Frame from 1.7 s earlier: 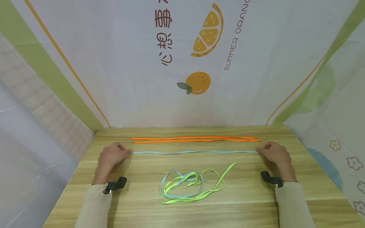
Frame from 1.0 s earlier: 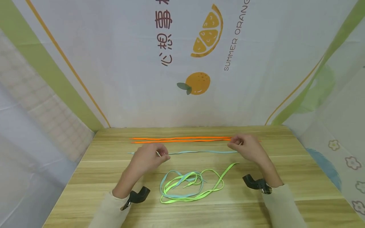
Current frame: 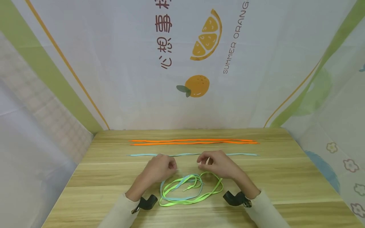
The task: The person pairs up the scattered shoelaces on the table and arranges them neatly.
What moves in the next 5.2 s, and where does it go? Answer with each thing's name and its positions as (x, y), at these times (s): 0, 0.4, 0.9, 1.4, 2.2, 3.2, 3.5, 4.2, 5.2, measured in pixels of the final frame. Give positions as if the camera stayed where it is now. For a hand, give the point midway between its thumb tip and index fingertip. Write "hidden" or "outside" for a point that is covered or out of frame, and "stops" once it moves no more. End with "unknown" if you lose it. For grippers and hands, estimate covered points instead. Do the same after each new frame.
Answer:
light blue shoelace: (181, 186) (184, 181) (189, 178) (191, 160) (209, 141) (199, 151) (197, 154) (195, 156) (194, 156)
left hand: (172, 171) (181, 170) (184, 165) (183, 165) (159, 150) (129, 154) (130, 158) (129, 161) (121, 155)
right hand: (196, 167) (187, 170) (200, 162) (232, 142) (267, 132) (263, 149) (259, 152) (255, 154) (261, 153)

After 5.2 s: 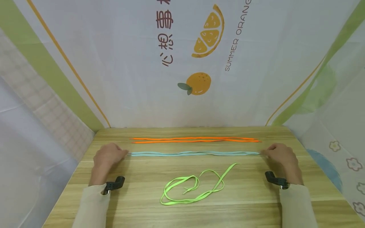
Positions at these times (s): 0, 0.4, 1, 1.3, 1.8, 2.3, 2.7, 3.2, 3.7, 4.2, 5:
neon green shoelace: (186, 194) (186, 194) (186, 194) (186, 194) (186, 194) (187, 194) (186, 191) (188, 173) (201, 168) (203, 149) (199, 156)
left hand: (122, 153) (133, 148) (169, 162) (179, 175) (180, 181) (181, 186) (183, 182) (188, 180) (190, 183) (167, 163) (144, 161)
right hand: (263, 152) (252, 145) (217, 154) (201, 166) (194, 178) (193, 183) (200, 171) (219, 155) (241, 141) (256, 137) (254, 154)

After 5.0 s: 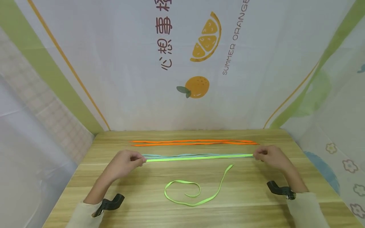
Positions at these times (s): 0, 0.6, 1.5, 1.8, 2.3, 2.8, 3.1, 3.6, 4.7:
neon green shoelace: (197, 158) (195, 165) (196, 174) (196, 173) (195, 173) stops
left hand: (143, 163) (134, 168) (130, 176) (127, 175) (123, 175) (119, 171) (140, 168) (175, 181) (184, 184)
right hand: (252, 156) (251, 162) (261, 171) (263, 170) (262, 170) (261, 169) (252, 170) (235, 180) (233, 183)

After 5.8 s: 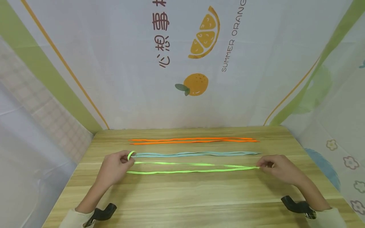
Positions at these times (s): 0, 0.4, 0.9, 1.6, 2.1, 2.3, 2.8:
neon green shoelace: (194, 165) (195, 167) (196, 168) (197, 175) stops
left hand: (131, 158) (129, 163) (123, 168) (120, 179) (119, 178) stops
right hand: (255, 168) (260, 168) (267, 168) (271, 172) (270, 172) stops

